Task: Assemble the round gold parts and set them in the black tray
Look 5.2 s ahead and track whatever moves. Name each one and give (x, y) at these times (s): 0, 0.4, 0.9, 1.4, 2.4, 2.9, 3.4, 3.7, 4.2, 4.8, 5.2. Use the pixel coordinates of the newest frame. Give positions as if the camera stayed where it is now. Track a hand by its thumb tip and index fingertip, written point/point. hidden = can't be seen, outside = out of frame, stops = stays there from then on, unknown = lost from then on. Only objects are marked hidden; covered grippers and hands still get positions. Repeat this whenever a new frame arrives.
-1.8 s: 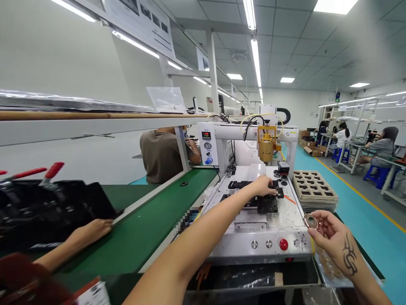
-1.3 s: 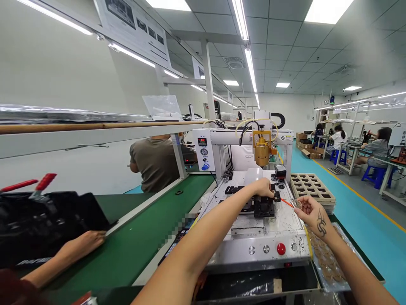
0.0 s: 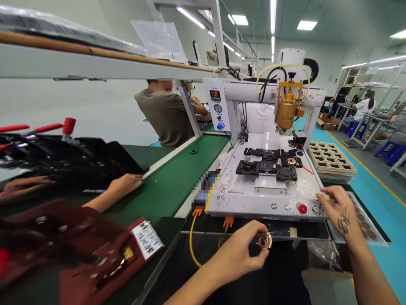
round gold watch case: (265, 241) (264, 263) (243, 252) (240, 259) (243, 256) (240, 262) (240, 267) (241, 268) (241, 269) (242, 268) (238, 264)
round brown disc: hidden hidden hidden hidden (267, 242) (262, 254) (254, 264) (243, 269) (242, 271) (242, 268) (238, 266)
left hand: (261, 251)/(267, 238) (262, 279)/(267, 263) (244, 264)/(245, 254) (239, 273)/(242, 262) (249, 267)/(245, 247) (235, 259)/(245, 246) (233, 267)/(246, 248) (233, 267)/(246, 249) (234, 269)/(248, 249) (242, 273)/(251, 250) (237, 273)/(237, 238)
right hand: (316, 192)/(318, 191) (287, 230)/(284, 229) (250, 237)/(246, 235) (253, 264)/(246, 267) (266, 237)/(265, 236) (262, 249)/(266, 254) (256, 256)/(263, 267) (247, 262)/(254, 272) (246, 262)/(252, 273) (247, 264)/(253, 273) (241, 265)/(241, 268)

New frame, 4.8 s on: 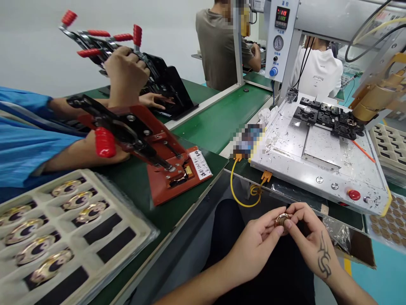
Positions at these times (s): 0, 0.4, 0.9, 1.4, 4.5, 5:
round gold watch case: (282, 219) (279, 215) (277, 214) (271, 213) hidden hidden
round brown disc: (282, 219) (280, 217) (277, 214) (271, 213) hidden hidden
red-handled toggle press lever: (105, 142) (105, 142) (105, 142) (105, 142) (88, 74) (107, 149)
left hand: (286, 225)/(291, 208) (280, 222)/(279, 193) (280, 220)/(279, 216) (273, 217)/(274, 217) unknown
right hand: (287, 218)/(291, 228) (283, 217)/(280, 219) (281, 212)/(282, 219) (273, 225)/(270, 208) unknown

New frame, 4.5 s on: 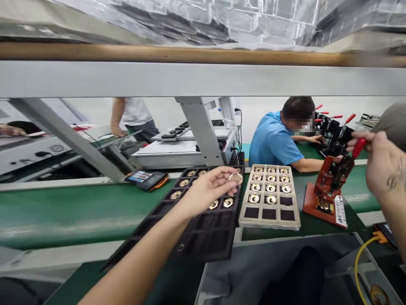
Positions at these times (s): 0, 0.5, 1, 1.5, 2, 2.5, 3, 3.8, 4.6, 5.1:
round gold watch case: (235, 179) (274, 207) (329, 225) (404, 262) outside outside outside outside outside outside
round brown disc: (235, 179) (274, 207) (329, 225) (404, 262) outside outside outside outside outside outside
red-handled toggle press lever: (359, 147) (346, 179) (347, 175) stops
left hand: (242, 182)/(239, 173) (278, 217)/(278, 200) (340, 243)/(333, 221) outside/(393, 255) outside outside outside outside outside outside
right hand: (377, 133)/(350, 133) (337, 199)/(332, 188) (336, 235)/(327, 239) (398, 262)/(383, 249) outside outside outside outside outside outside

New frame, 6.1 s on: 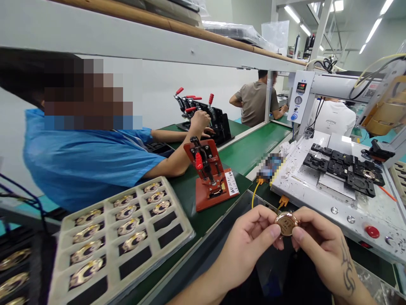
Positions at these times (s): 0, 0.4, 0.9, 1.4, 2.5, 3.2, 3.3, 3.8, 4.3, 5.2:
round gold watch case: (286, 224) (287, 224) (289, 224) (291, 225) (294, 227) (305, 226) (305, 227) (303, 228) (301, 228) (296, 231)
round brown disc: (286, 225) (287, 225) (289, 225) (291, 226) (292, 228) (299, 230) (299, 230) (299, 230) (296, 230) (289, 231)
left hand: (283, 227)/(280, 230) (284, 228)/(282, 232) (287, 229)/(283, 233) (288, 230)/(283, 235) (289, 237)/(283, 241) (294, 234)/(289, 238) (295, 234)/(290, 239) (296, 235)/(290, 239) (294, 235)/(287, 239) (293, 236)/(288, 232)
right hand: (291, 230)/(286, 227) (292, 229)/(286, 227) (294, 229)/(287, 227) (297, 230)/(289, 228) (297, 228)/(289, 226) (304, 234)/(297, 232) (303, 234)/(297, 232) (304, 236)/(300, 234) (301, 234)/(296, 235) (291, 224)/(287, 229)

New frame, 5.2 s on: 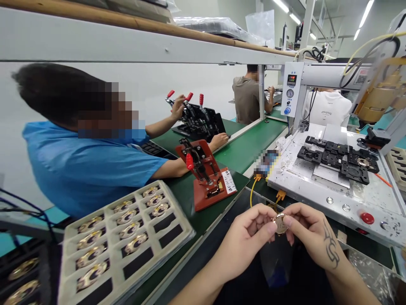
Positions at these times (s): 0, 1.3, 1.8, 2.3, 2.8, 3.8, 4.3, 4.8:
round gold watch case: (363, 163) (363, 163) (363, 163) (363, 163) (363, 163) (356, 160) (359, 141) (333, 149)
round gold watch case: (135, 243) (135, 243) (134, 247) (200, 216) (309, 204) outside (370, 160) (362, 155)
left hand: (282, 227)/(280, 224) outside (129, 250)/(125, 252) (190, 217)/(195, 220) (305, 203)/(311, 208) (360, 161)/(356, 157) (365, 150)/(363, 146) (339, 159)/(343, 153)

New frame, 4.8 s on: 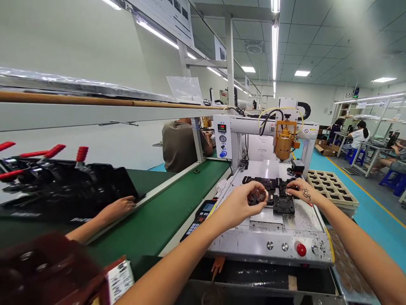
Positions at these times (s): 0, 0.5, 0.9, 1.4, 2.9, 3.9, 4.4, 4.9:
round gold watch case: (258, 196) (255, 241) (248, 283) (236, 293) (240, 292) (243, 297) (245, 296) (247, 297)
left hand: (264, 203)/(267, 196) (256, 250)/(261, 233) (254, 294)/(257, 271) (250, 304)/(248, 280) outside/(251, 285) outside/(253, 286) outside/(254, 286) outside/(257, 292)
right hand: (287, 190)/(287, 191) (292, 189)/(290, 190) (270, 289)/(266, 267) (259, 302)/(255, 285) (261, 298)/(256, 286) (265, 304)/(260, 290) stops

